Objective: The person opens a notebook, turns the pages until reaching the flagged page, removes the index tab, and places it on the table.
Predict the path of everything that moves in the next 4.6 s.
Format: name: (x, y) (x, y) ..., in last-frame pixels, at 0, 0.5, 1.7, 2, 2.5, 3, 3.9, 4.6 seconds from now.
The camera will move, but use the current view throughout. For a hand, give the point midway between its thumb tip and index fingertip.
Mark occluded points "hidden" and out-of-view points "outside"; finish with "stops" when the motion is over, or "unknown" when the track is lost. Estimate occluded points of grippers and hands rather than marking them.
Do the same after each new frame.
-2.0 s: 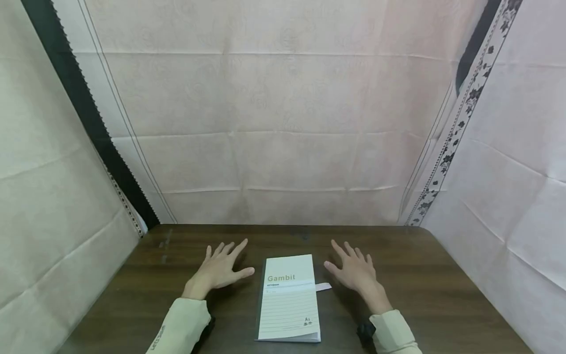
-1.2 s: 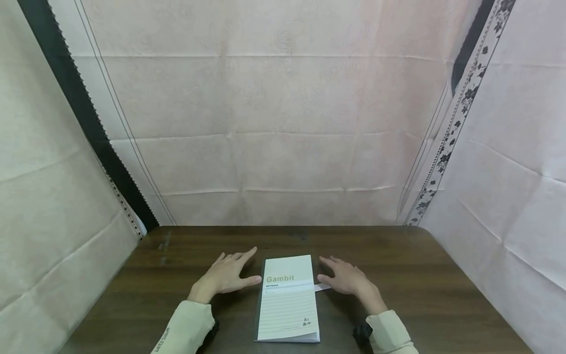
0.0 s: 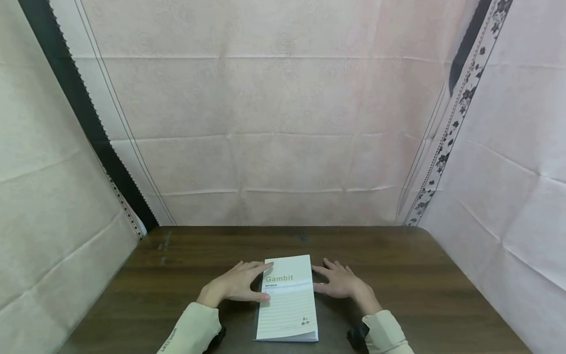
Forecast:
left hand: (269, 280) (278, 289) (300, 309) (302, 312) (298, 305) (290, 298) (274, 296) (261, 281)

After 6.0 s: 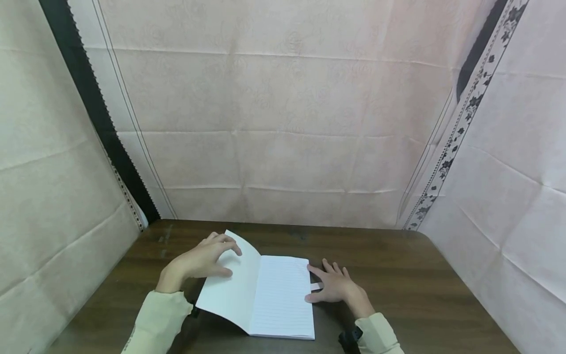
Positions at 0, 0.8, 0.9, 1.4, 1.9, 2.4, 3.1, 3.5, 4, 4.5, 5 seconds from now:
left hand: (234, 265) (237, 282) (239, 284) (240, 288) (230, 294) (241, 295) (265, 290) (279, 299) (292, 311) stops

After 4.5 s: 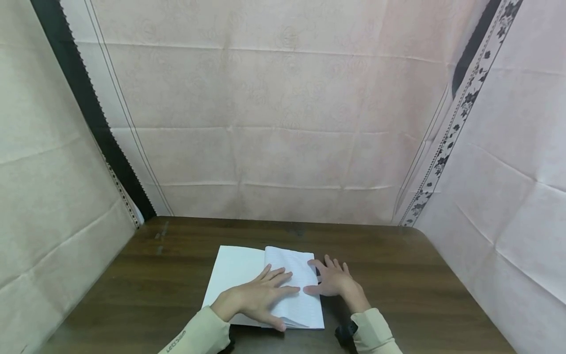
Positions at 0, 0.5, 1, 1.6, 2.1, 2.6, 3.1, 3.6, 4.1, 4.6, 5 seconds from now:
left hand: (291, 308) (287, 309) (284, 297) (274, 288) (266, 289) (264, 293) (271, 306) (277, 315) (285, 318) stops

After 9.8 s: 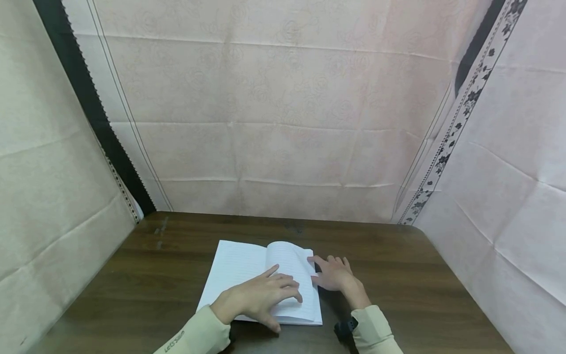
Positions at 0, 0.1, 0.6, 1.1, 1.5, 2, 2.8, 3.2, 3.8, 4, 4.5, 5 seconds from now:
left hand: (288, 317) (289, 312) (288, 308) (285, 297) (278, 303) (268, 309) (257, 303) (260, 303) (271, 300) (274, 299) (284, 310) (290, 311)

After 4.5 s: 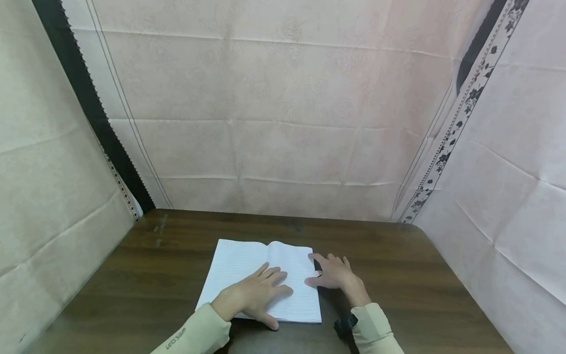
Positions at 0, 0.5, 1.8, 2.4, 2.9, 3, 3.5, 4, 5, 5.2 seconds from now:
left hand: (283, 308) (289, 309) (295, 304) (291, 303) (284, 305) (283, 305) (277, 306) (271, 307) (267, 297) (265, 296)

